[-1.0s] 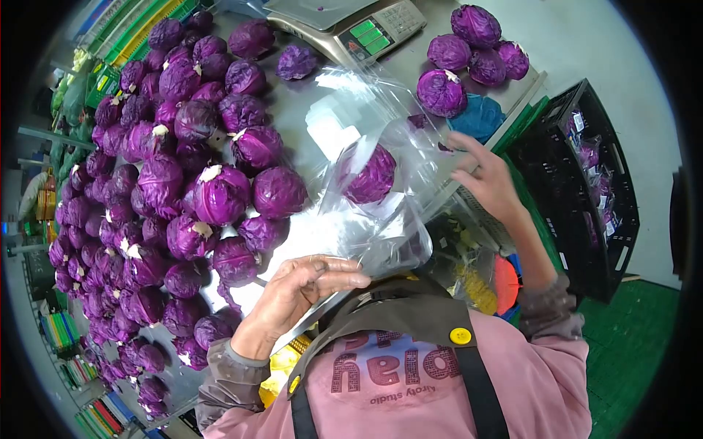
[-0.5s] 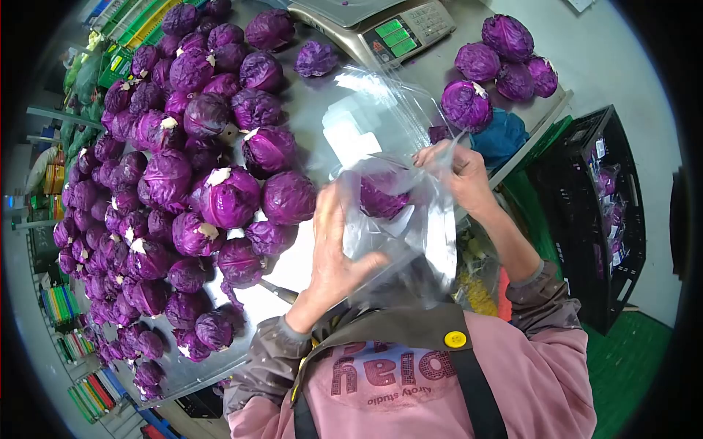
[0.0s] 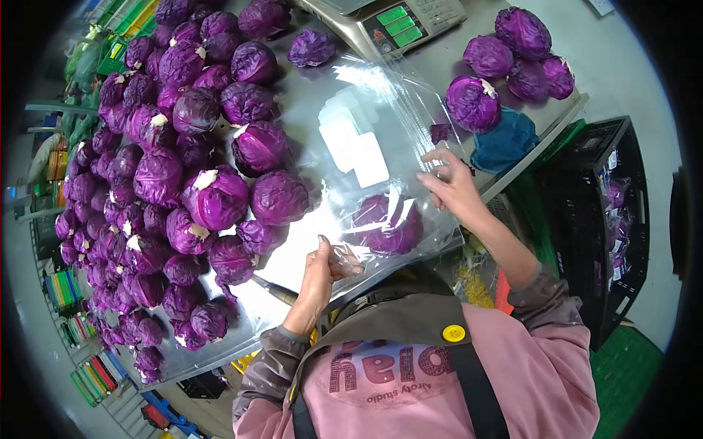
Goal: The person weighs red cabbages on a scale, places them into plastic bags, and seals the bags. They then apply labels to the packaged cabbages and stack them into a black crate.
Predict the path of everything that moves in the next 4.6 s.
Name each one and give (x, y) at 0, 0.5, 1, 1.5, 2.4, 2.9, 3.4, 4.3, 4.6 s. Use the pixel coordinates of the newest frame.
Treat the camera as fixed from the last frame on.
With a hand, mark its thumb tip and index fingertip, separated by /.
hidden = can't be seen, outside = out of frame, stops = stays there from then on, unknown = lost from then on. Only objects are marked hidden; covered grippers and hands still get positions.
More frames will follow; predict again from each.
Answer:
red cabbage in clear plastic bag: (388, 224) (387, 233) (490, 259) (616, 289) (640, 226) stops
black plastic crate: (599, 225) (599, 225) (599, 225) (599, 225) (593, 229) (577, 228) (598, 239) (636, 263) (635, 266)
left hand: (324, 237)/(349, 253) (378, 249)/(372, 209) (458, 229)/(456, 226) (634, 314)/(637, 283) (621, 142)/(623, 122) (613, 144)/(611, 143) unknown
right hand: (424, 183)/(425, 168) (399, 199)/(399, 190) (530, 300)/(526, 235) (633, 320)/(627, 306) (619, 320)/(621, 318) (618, 314)/(614, 315) unknown

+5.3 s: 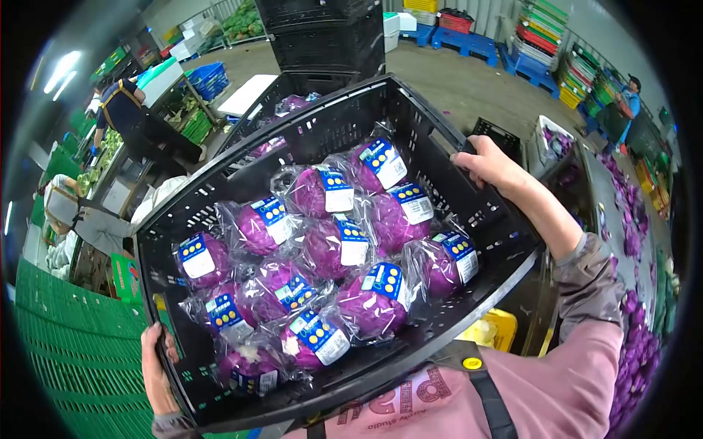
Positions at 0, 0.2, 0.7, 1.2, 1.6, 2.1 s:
black plastic crate: (330, 255) (269, 258) (319, 225) (292, 286) (291, 278) (213, 291)
left hand: (155, 324)/(160, 330) (154, 340)/(161, 346) (145, 359)/(161, 363) (151, 370)/(153, 386) (155, 365)/(156, 380) (153, 366)/(152, 372)
right hand: (455, 162)/(459, 163) (424, 147)/(432, 150) (389, 139)/(392, 138) (350, 80)/(357, 83) (399, 271)/(426, 264) (384, 271)/(408, 260)

